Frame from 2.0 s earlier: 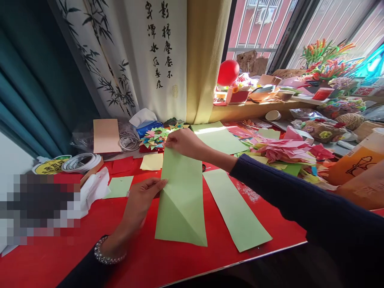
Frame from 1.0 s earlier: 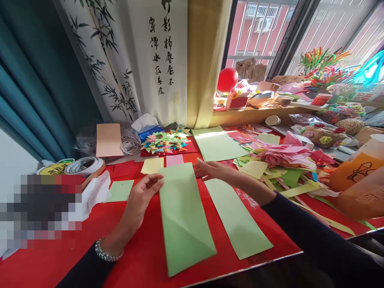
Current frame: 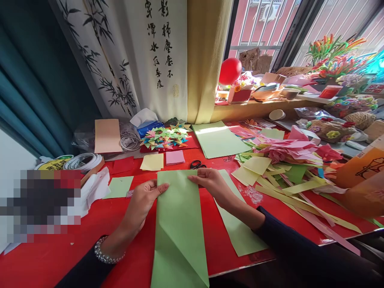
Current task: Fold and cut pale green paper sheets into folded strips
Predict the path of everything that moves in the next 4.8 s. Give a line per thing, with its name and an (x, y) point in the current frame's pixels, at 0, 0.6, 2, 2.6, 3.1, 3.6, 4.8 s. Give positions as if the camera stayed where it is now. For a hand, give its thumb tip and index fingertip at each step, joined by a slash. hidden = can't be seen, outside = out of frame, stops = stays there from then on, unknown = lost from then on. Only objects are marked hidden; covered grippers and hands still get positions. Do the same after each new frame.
pale green paper sheet with diagonal crease: (180, 226) (184, 229) (188, 228) (181, 179) (186, 163) (180, 141) (178, 168)
left hand: (170, 185)/(170, 181) (171, 185)/(173, 184) (171, 185)/(171, 186) (171, 185)/(170, 191) (174, 187)/(167, 200) (190, 218)/(191, 237) (166, 142)/(171, 142)
right hand: (189, 176)/(204, 182) (190, 177)/(202, 183) (179, 173)/(177, 164) (164, 135)/(167, 140) (168, 118)/(171, 124) (170, 102)/(172, 107) (169, 111)/(174, 118)

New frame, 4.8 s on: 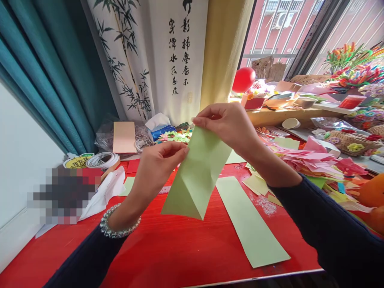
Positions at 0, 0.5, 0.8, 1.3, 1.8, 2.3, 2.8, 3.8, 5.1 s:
pale green paper sheet with diagonal crease: (197, 172) (210, 177) (218, 173) (197, 171) (202, 171) (200, 182) (220, 181) (212, 173) (213, 168)
left hand: (189, 147)/(191, 147) (185, 184)/(188, 181) (179, 204)/(182, 202) (184, 142)/(183, 135) (195, 129)/(196, 130) (194, 148)/(199, 150) (193, 199)/(194, 211) (211, 147)/(216, 147) (222, 130)/(224, 138)
right hand: (192, 119)/(195, 125) (209, 115)/(211, 120) (217, 111)/(219, 115) (188, 121)/(192, 128) (187, 120)/(192, 128) (200, 118)/(203, 127) (222, 116)/(224, 123) (223, 118)/(221, 127) (223, 119)/(221, 126)

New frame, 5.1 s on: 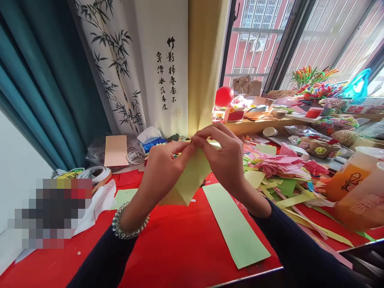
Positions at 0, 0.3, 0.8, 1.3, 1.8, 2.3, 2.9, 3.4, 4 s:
pale green paper sheet with diagonal crease: (191, 176) (190, 196) (213, 190) (228, 175) (196, 179) (202, 186) (203, 180) (220, 192) (223, 168)
left hand: (195, 145)/(200, 151) (192, 155)/(194, 168) (197, 191)/(193, 212) (177, 227)/(178, 245) (192, 152)/(202, 154) (193, 167)/(202, 169) (204, 158)/(210, 167) (203, 184)/(211, 198) (177, 182)/(181, 170)
right hand: (196, 137)/(195, 143) (197, 140)/(197, 147) (227, 126)/(228, 133) (254, 121)/(253, 126) (197, 143)/(194, 150) (210, 135)/(209, 144) (211, 139)/(213, 146) (232, 128)/(234, 137) (245, 125)/(246, 132)

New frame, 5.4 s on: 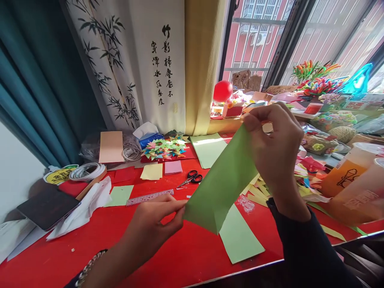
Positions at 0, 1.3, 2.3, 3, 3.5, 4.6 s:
pale green paper sheet with diagonal crease: (223, 182) (210, 190) (186, 208) (205, 230) (204, 219) (176, 243)
left hand: (181, 208)/(193, 208) (190, 188)/(196, 196) (175, 199)/(182, 194) (184, 186)/(191, 171) (180, 183)/(181, 177) (175, 212)/(176, 202)
right hand: (246, 116)/(245, 124) (231, 127)/(231, 135) (163, 274)/(170, 269) (187, 190)/(181, 176) (191, 195)/(183, 190) (178, 210)/(179, 205)

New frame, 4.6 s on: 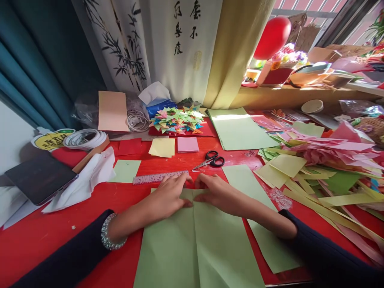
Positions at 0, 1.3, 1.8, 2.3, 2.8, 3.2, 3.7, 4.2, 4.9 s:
left hand: (193, 201)/(193, 188) (186, 218)/(191, 198) unknown
right hand: (196, 198)/(198, 193) (198, 224)/(192, 195) (198, 211)/(191, 187) (198, 211)/(191, 187) (197, 223)/(192, 194) (197, 221)/(192, 193) (197, 222)/(191, 194) (198, 217)/(191, 190) (199, 220)/(192, 194)

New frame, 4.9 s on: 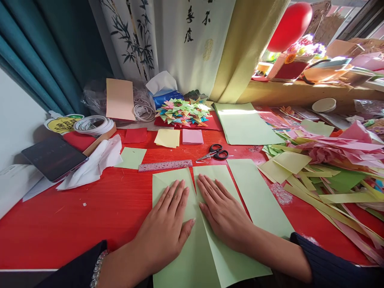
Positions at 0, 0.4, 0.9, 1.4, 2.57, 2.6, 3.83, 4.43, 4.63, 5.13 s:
pale green paper sheet with diagonal crease: (198, 226) (194, 211) (191, 217) (189, 218) (167, 218) (167, 218) (229, 210) (219, 222) (219, 221) (225, 219)
plain pale green paper strip: hidden hidden hidden hidden (215, 207) (215, 207) (193, 237) (193, 237) (193, 237) (196, 247)
right hand: (201, 206)/(195, 182) (199, 192)/(194, 172) (199, 207)/(193, 184) (199, 207)/(192, 184) (202, 228)/(194, 198) (202, 228)/(194, 198) (250, 188)/(242, 164) (235, 201)/(229, 178) (232, 196)/(234, 171) (240, 181)/(226, 173)

